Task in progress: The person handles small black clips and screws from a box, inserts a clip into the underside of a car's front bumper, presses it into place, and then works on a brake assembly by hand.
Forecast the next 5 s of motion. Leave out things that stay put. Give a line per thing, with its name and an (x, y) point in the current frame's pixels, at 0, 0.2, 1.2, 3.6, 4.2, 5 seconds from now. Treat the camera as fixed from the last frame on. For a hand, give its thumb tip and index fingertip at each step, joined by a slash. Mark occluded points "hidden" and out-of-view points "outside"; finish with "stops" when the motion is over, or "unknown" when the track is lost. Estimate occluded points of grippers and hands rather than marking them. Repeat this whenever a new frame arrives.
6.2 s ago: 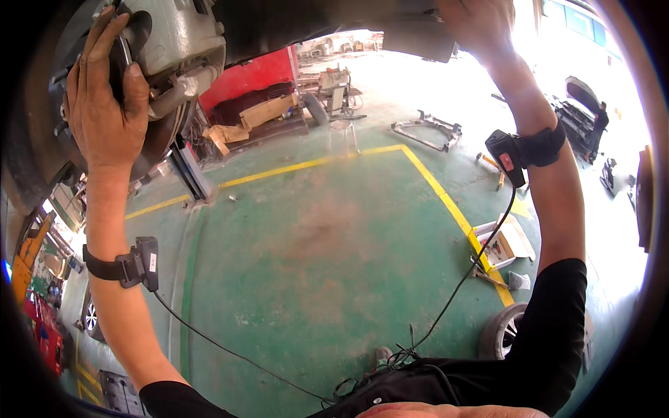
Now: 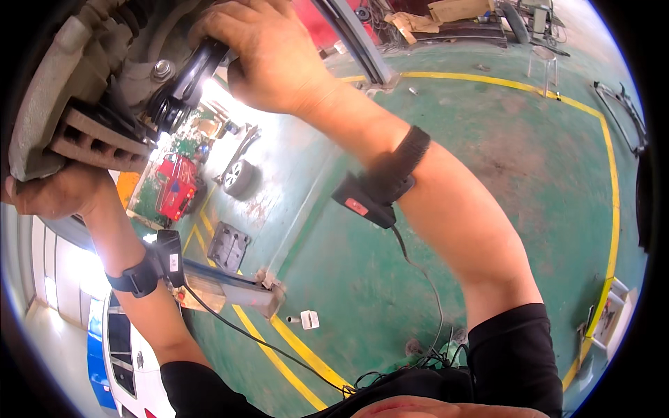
right hand: (232, 58)/(202, 27) (232, 57)/(202, 33) (235, 57)/(202, 36) (602, 339)/(600, 340) (614, 275)/(612, 274) (614, 140)/(612, 141)

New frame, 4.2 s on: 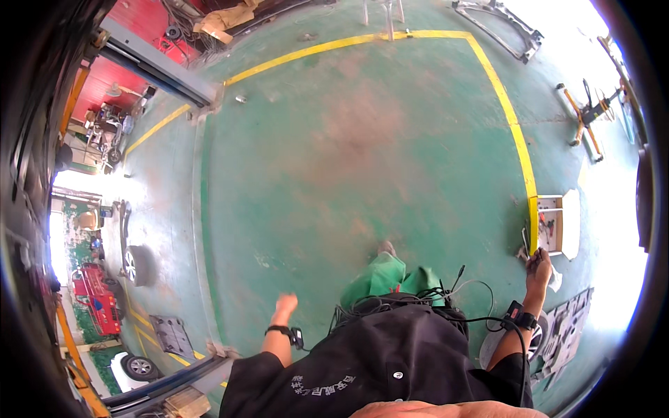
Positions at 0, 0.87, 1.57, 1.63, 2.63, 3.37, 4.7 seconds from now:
left hand: (292, 293)/(288, 295) (287, 100)/(278, 98) outside outside outside outside outside
right hand: (543, 248)/(540, 248) (509, 81)/(507, 83) (443, 28)/(442, 29) (440, 26)/(438, 28) (416, 3)/(415, 5) (409, 3)/(409, 4) (414, 1)/(415, 3)

